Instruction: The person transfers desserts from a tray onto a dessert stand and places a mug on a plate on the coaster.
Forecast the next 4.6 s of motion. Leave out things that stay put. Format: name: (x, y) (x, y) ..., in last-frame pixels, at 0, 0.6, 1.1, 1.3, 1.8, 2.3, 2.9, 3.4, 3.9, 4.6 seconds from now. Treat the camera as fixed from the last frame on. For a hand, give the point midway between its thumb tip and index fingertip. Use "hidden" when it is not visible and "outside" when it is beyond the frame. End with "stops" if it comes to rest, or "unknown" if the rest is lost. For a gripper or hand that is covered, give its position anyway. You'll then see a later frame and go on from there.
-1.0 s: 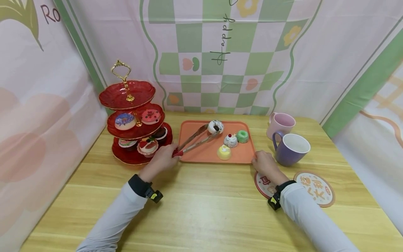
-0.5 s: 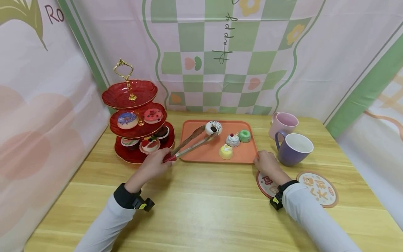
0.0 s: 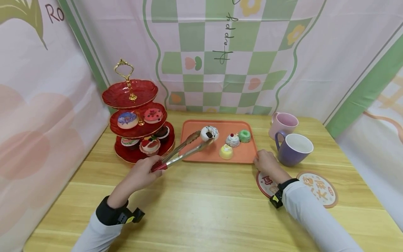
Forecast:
metal tongs with red handle: (183, 150) (163, 149) (146, 150) (137, 152) (121, 154) (107, 158) (104, 159) (102, 159) (105, 157) (106, 154)
white donut with chocolate drizzle: (210, 134) (192, 127) (177, 121) (171, 120) (155, 118) (141, 122) (138, 128) stops
left hand: (170, 167) (150, 169) (132, 170) (125, 171) (107, 176) (92, 182) (90, 183) (88, 182) (92, 180) (95, 178)

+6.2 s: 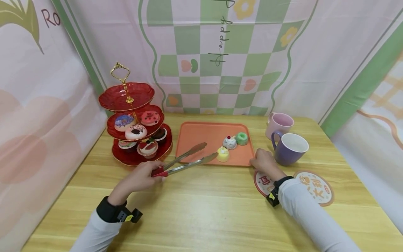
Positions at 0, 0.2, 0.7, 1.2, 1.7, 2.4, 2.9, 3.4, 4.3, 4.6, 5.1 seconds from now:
metal tongs with red handle: (184, 161) (191, 161) (198, 161) (199, 161) (190, 158) (170, 153) (158, 144) (148, 131) (122, 114) (114, 115) (117, 114)
yellow pudding cake: (222, 154) (222, 154) (223, 153) (224, 152) (217, 147) (200, 138) (189, 125) (178, 105) (153, 83) (141, 82) (141, 85)
left hand: (171, 176) (177, 176) (185, 175) (187, 174) (177, 172) (156, 169) (145, 163) (134, 154) (111, 141) (105, 141) (108, 140)

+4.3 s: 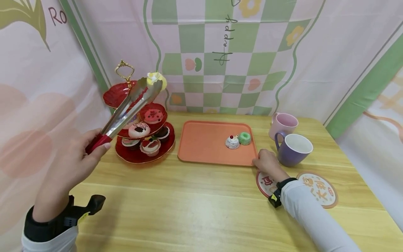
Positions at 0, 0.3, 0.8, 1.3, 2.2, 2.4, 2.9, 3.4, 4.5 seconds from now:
metal tongs with red handle: (126, 112) (117, 113) (121, 112) (124, 112) (154, 121) (163, 130) (184, 141) (200, 149) (212, 150)
yellow pudding cake: (156, 82) (145, 81) (145, 83) (142, 89) stops
left hand: (114, 139) (108, 139) (111, 138) (112, 138) (141, 146) (151, 150) (171, 158) (187, 165) (202, 166)

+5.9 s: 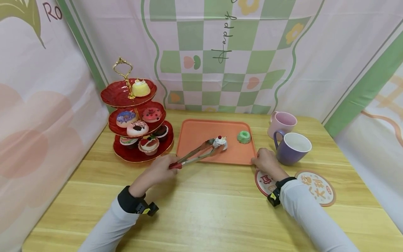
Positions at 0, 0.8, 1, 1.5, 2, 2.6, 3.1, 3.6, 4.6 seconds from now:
metal tongs with red handle: (197, 154) (172, 146) (163, 144) (151, 139) (138, 133) (114, 126) (89, 125) (79, 125) (84, 125)
white cake with cherry: (220, 143) (200, 130) (193, 126) (183, 116) (172, 104) (147, 88) (123, 83) (112, 86) (117, 96)
left hand: (186, 170) (162, 161) (154, 159) (139, 157) (124, 154) (101, 154) (79, 158) (68, 159) (71, 160)

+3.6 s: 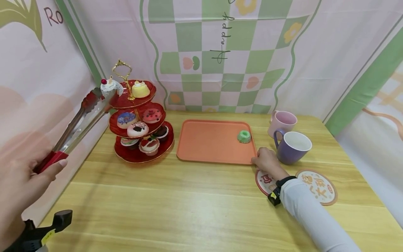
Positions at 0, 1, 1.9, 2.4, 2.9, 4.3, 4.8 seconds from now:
metal tongs with red handle: (80, 126) (85, 127) (122, 129) (155, 137) (173, 141) (215, 146) (221, 145)
white cake with cherry: (111, 87) (117, 97) stops
left hand: (69, 159) (72, 160) (110, 154) (140, 158) (160, 158) (206, 161) (212, 158)

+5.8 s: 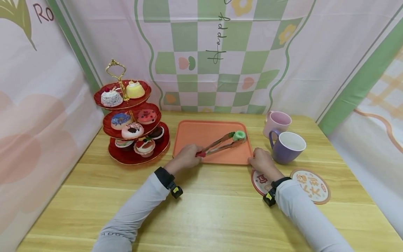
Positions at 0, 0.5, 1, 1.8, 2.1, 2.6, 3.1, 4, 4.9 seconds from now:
metal tongs with red handle: (219, 144) (212, 146) (198, 149) (171, 150) (161, 148) (148, 143) (140, 136) (107, 131) (98, 130)
small green cake: (239, 137) (234, 135) (220, 137) (197, 135) (189, 132) (177, 119) (170, 105) (136, 90) (129, 97)
left hand: (210, 158) (203, 161) (190, 164) (159, 165) (150, 163) (136, 160) (126, 157) (93, 159) (85, 158)

